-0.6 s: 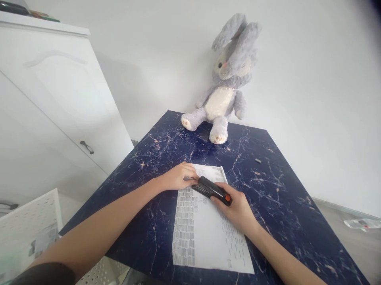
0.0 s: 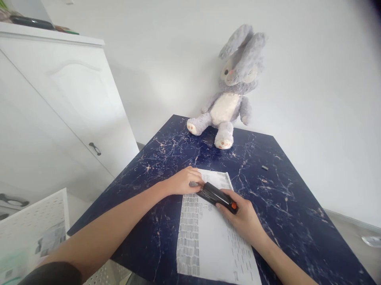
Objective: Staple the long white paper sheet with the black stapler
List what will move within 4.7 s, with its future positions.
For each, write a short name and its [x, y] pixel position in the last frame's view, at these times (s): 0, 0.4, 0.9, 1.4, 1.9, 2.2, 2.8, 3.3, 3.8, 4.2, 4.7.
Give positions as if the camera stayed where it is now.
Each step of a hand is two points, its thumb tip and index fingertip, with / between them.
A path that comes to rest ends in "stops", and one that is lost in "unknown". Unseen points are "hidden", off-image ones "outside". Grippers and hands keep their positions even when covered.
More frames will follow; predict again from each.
black stapler with orange button: [218, 197] [218, 197] [218, 198] [219, 197] [219, 197] [218, 196] [259, 190] [249, 203] [241, 209] [240, 211] [229, 210]
long white printed paper sheet: [214, 227] [214, 227] [214, 227] [214, 227] [214, 227] [214, 227] [214, 227] [202, 207] stops
left hand: [203, 188]/[204, 190] [203, 188]/[204, 190] [204, 188]/[206, 189] [204, 188]/[204, 190] [204, 188]/[205, 190] [205, 188]/[205, 190] [202, 186]/[204, 171] [213, 205]/[219, 186] [215, 222]/[226, 198] stops
right hand: [221, 204]/[219, 195] [222, 204]/[219, 195] [222, 204]/[219, 195] [222, 204]/[219, 195] [221, 203]/[219, 194] [220, 204]/[218, 194] [260, 194]/[258, 185] [248, 209]/[244, 199] [239, 216]/[234, 208] [236, 216]/[230, 207] [230, 197]/[231, 209]

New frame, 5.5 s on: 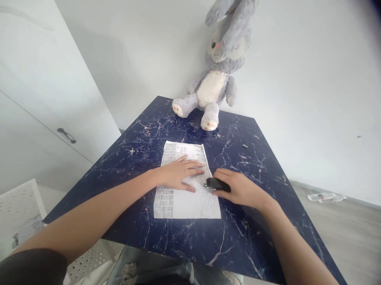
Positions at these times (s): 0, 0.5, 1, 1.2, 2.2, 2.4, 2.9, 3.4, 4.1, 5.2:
black stapler with orange button: [218, 184] [193, 153] [237, 170] [160, 159] [160, 159] [160, 159] [160, 159] [160, 159] [160, 156] [203, 175]
long white printed paper sheet: [186, 180] [186, 182] [232, 200] [192, 191] stops
small strip of staples: hidden [181, 140] [182, 140] [182, 141] hidden hidden hidden hidden [165, 128] [165, 128]
left hand: [196, 193]/[208, 174] [180, 141]/[177, 151] [182, 145]/[179, 154] [181, 144]/[179, 154] [150, 128]/[147, 135] [151, 133]/[150, 140] [156, 137]/[155, 138] [163, 135]/[163, 139] [161, 135]/[161, 138] [188, 154]/[194, 157]
right hand: [215, 190]/[217, 185] [191, 154]/[195, 156] [233, 171]/[236, 171] [254, 153]/[249, 159] [166, 132]/[171, 127] [161, 133]/[163, 128] [206, 144]/[206, 137] [188, 142]/[183, 135] [157, 170]/[163, 166] [205, 183]/[210, 181]

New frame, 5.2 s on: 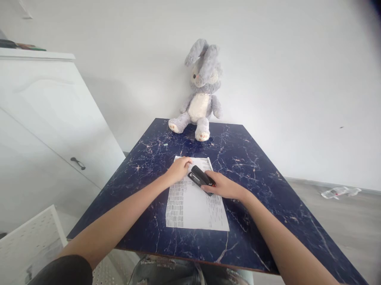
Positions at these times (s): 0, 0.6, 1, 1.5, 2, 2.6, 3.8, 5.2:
black stapler with orange button: [201, 179] [200, 182] [200, 165] [199, 166] [198, 176] [204, 184] [200, 180] [202, 179]
small strip of staples: [165, 144] [165, 144] [165, 144] [165, 144] [165, 144] [165, 144] [166, 145] [186, 163]
left hand: [187, 163]/[193, 165] [184, 161]/[191, 161] [190, 159]/[192, 162] [193, 161]/[194, 166] [191, 166]/[194, 167] [200, 180]/[199, 180] [164, 147]/[164, 142] [187, 165]/[186, 165]
right hand: [203, 186]/[208, 184] [202, 189]/[199, 176] [208, 175]/[196, 165] [209, 174]/[195, 167] [198, 183]/[195, 171] [208, 178]/[198, 176] [199, 184]/[203, 176] [207, 183]/[204, 176]

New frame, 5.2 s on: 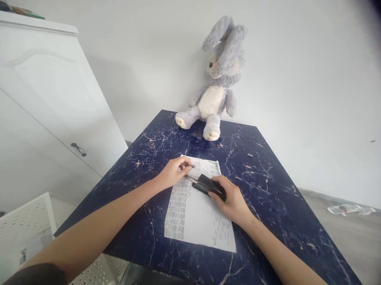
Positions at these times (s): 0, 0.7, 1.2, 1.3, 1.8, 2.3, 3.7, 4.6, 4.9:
black stapler with orange button: [209, 187] [210, 186] [210, 187] [211, 186] [210, 186] [210, 187] [210, 187] [214, 192] [242, 202]
long white printed paper sheet: [199, 203] [199, 203] [199, 203] [199, 203] [199, 203] [199, 203] [199, 203] [208, 204] [235, 214]
small strip of staples: [192, 165] [191, 166] [195, 177] hidden hidden hidden hidden hidden hidden
left hand: [192, 168]/[192, 168] [192, 169]/[190, 167] [194, 180]/[194, 179] [193, 181]/[196, 179] [193, 181]/[196, 179] [193, 181]/[196, 179] [185, 175]/[190, 178] [186, 157]/[183, 161] [183, 153]/[182, 160]
right hand: [214, 191]/[211, 183] [214, 191]/[211, 184] [214, 192]/[211, 183] [213, 191]/[211, 183] [213, 191]/[211, 184] [214, 191]/[211, 184] [215, 191]/[213, 184] [220, 199]/[216, 189] [245, 205]/[244, 201]

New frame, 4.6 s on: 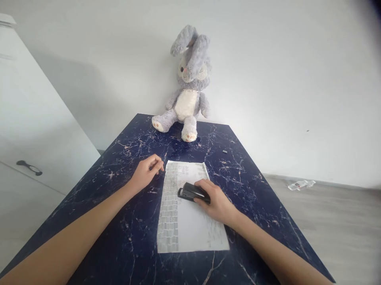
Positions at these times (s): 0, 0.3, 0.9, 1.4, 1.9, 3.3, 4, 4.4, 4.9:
black stapler with orange button: [194, 193] [221, 198] [189, 183] [190, 186] stops
long white printed paper sheet: [190, 207] [215, 210] [183, 197] stops
small strip of staples: [225, 151] [225, 151] [225, 151] [225, 151] [225, 151] [206, 155] [170, 159] hidden hidden
left hand: [164, 163]/[162, 167] [160, 159]/[160, 166] [175, 191]/[177, 182] [177, 189]/[175, 183] [177, 187]/[175, 184] [177, 188]/[175, 185] [176, 188]/[174, 186] [175, 193]/[177, 180] [175, 188]/[175, 183]
right hand: [200, 199]/[195, 191] [222, 201]/[221, 197] [188, 188]/[190, 186] [198, 189]/[187, 180] [198, 189]/[187, 179] [208, 153]/[204, 153] [172, 161]/[169, 160] [197, 189]/[190, 183] [193, 193]/[188, 177]

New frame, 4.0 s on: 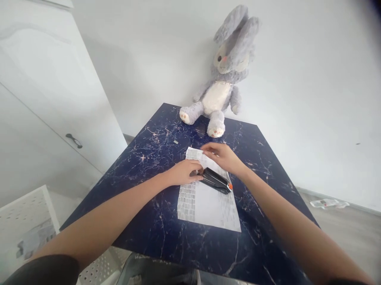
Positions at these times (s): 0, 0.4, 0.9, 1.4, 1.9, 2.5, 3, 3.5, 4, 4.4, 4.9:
black stapler with orange button: [216, 180] [215, 181] [215, 180] [216, 172] [225, 168] [220, 178] [218, 173] [218, 177] [218, 177] [217, 176] [217, 179]
small strip of staples: [202, 150] hidden hidden hidden hidden hidden [214, 183] [246, 165] [251, 153] [256, 153] [256, 153]
left hand: [204, 179]/[201, 177] [202, 183]/[204, 172] [202, 179]/[203, 174] [201, 157]/[205, 159] [194, 151]/[192, 148] [212, 185]/[208, 178] [214, 192]/[210, 185] [175, 143]/[175, 144] [175, 147]/[177, 147] [190, 152]/[192, 154] [202, 170]/[206, 165]
right hand: [204, 152]/[200, 151] [227, 184]/[217, 177] [222, 187]/[216, 171] [226, 185]/[217, 175] [227, 174]/[228, 167] [218, 189]/[219, 176] [218, 192]/[213, 187] [249, 165]/[247, 164] [254, 153]/[254, 154] [227, 175]/[225, 167] [221, 184]/[219, 177]

